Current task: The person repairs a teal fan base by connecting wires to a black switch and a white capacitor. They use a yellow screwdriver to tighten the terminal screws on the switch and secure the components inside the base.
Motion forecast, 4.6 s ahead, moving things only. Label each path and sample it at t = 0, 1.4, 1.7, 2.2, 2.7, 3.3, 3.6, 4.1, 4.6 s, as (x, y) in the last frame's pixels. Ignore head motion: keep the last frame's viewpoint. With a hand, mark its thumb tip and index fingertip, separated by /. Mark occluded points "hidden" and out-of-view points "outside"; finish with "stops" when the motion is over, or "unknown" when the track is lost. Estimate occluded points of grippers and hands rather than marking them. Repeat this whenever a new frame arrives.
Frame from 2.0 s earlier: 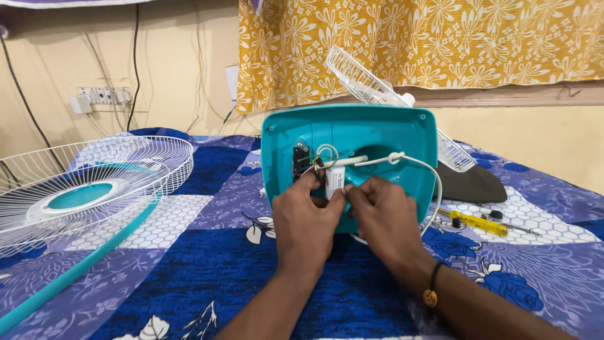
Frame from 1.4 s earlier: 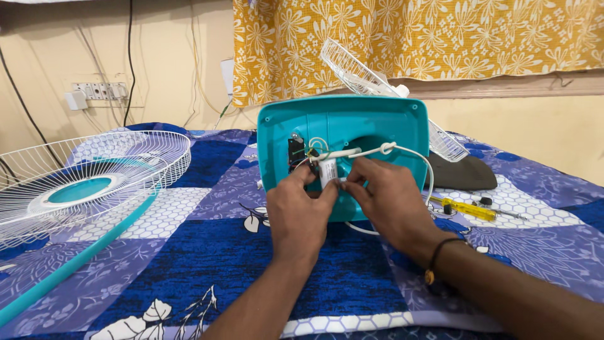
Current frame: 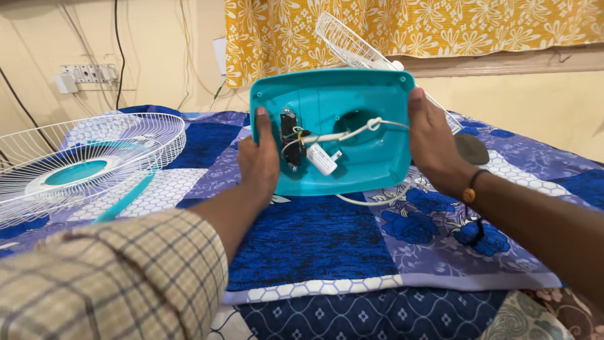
teal table fan base: (332, 132) (330, 125) (326, 127) (323, 128) (327, 125) (331, 124) (333, 122) stops
yellow screwdriver: (452, 153) (452, 153) (452, 153) (459, 127) (436, 43) (322, 95) (334, 82) (343, 83) (323, 100)
left hand: (263, 111)/(274, 146) (245, 101)/(266, 146) (229, 104)/(263, 139) (232, 108)/(263, 137) (263, 101)/(248, 107) (296, 108)/(253, 70) (299, 106)/(285, 75) (301, 108)/(291, 88) (302, 114)/(294, 89)
right hand: (417, 89)/(392, 106) (444, 126)/(439, 134) (464, 149)/(470, 142) (451, 150)/(459, 151) (425, 90)/(433, 84) (337, 113)/(325, 102) (350, 108)/(336, 96) (355, 107)/(343, 98) (320, 122)/(317, 105)

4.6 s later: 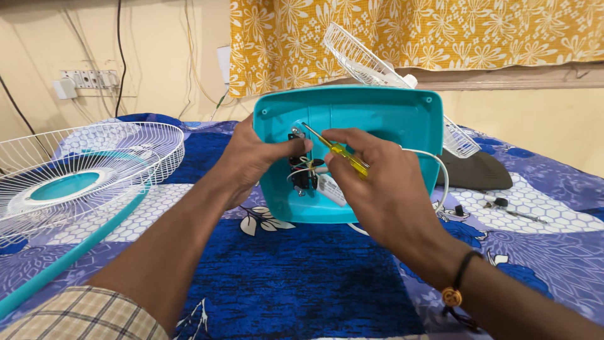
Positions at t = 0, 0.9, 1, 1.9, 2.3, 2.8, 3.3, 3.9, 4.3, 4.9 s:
yellow screwdriver: (339, 152) (328, 162) (327, 162) (319, 159) (318, 160) (308, 160) (320, 168) (333, 153) (322, 161) (322, 163)
right hand: (330, 159)/(327, 138) (317, 161)/(312, 144) (319, 160)/(312, 144) (325, 148)/(323, 159) (314, 163)/(325, 158) (310, 153)/(309, 144) (324, 153)/(324, 160) (332, 159)/(334, 126) (320, 166)/(319, 148) (323, 166)/(324, 147)

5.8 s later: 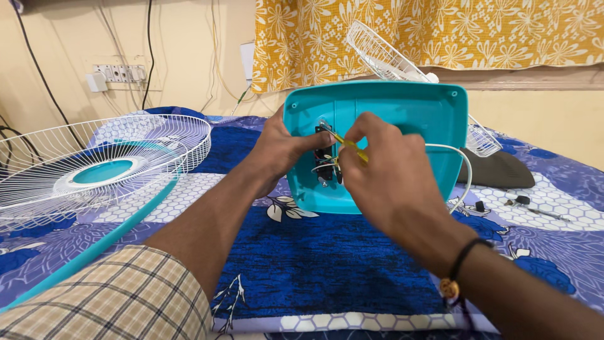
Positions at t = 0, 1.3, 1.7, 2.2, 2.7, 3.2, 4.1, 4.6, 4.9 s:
yellow screwdriver: (350, 146) (371, 123) (365, 145) (362, 144) (354, 137) (349, 144) stops
right hand: (344, 148)/(353, 141) (370, 135)/(380, 111) (351, 146)/(361, 138) (347, 143)/(356, 138) (349, 138)/(353, 131) (361, 136)/(356, 160) (346, 149)/(347, 133) stops

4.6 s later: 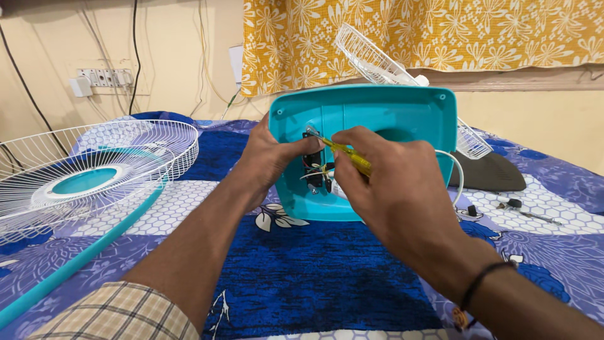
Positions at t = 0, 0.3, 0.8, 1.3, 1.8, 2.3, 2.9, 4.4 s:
yellow screwdriver: (346, 152) (343, 151) (337, 151) (333, 162) (355, 148) (349, 148) (343, 149) (334, 154)
right hand: (334, 158)/(339, 143) (333, 156)/(338, 143) (330, 154)/(335, 143) (345, 167)/(338, 180) (357, 156)/(368, 153) (339, 153)/(346, 140) (332, 158)/(341, 146) (348, 157)/(355, 156)

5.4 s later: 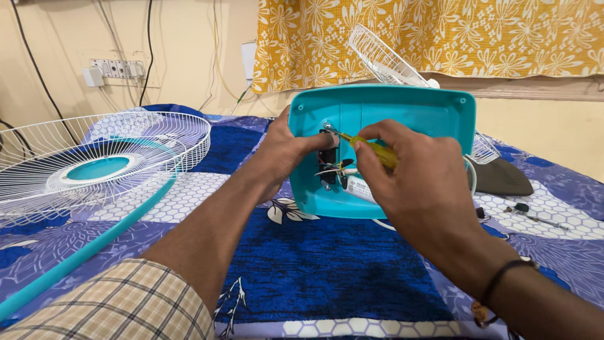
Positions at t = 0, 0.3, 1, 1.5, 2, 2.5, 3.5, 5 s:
yellow screwdriver: (366, 145) (348, 150) (360, 152) (361, 146) (359, 150) (346, 153) (362, 147) (354, 155)
right hand: (355, 147)/(363, 139) (350, 160)/(357, 157) (369, 144)/(368, 159) (355, 150)/(364, 140) (358, 153)/(362, 151) (352, 159)/(334, 162) (353, 150)/(362, 143) (363, 149)/(351, 162)

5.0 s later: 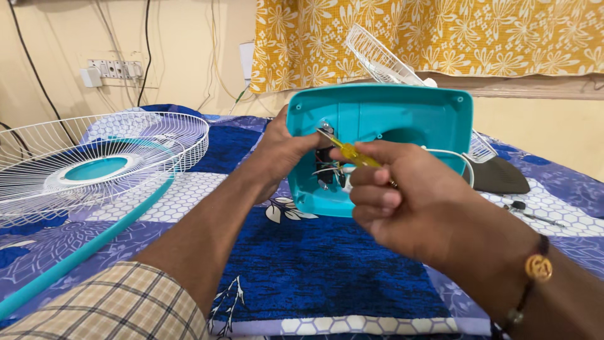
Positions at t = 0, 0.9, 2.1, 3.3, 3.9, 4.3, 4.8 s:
yellow screwdriver: (352, 154) (358, 148) (371, 147) (363, 147) (365, 148) (343, 144) (339, 151)
right hand: (362, 148)/(350, 161) (349, 146)/(358, 141) (364, 147)/(365, 143) (353, 152)/(357, 139) (355, 151)/(360, 141) (348, 150)/(349, 146) (345, 149)/(327, 158)

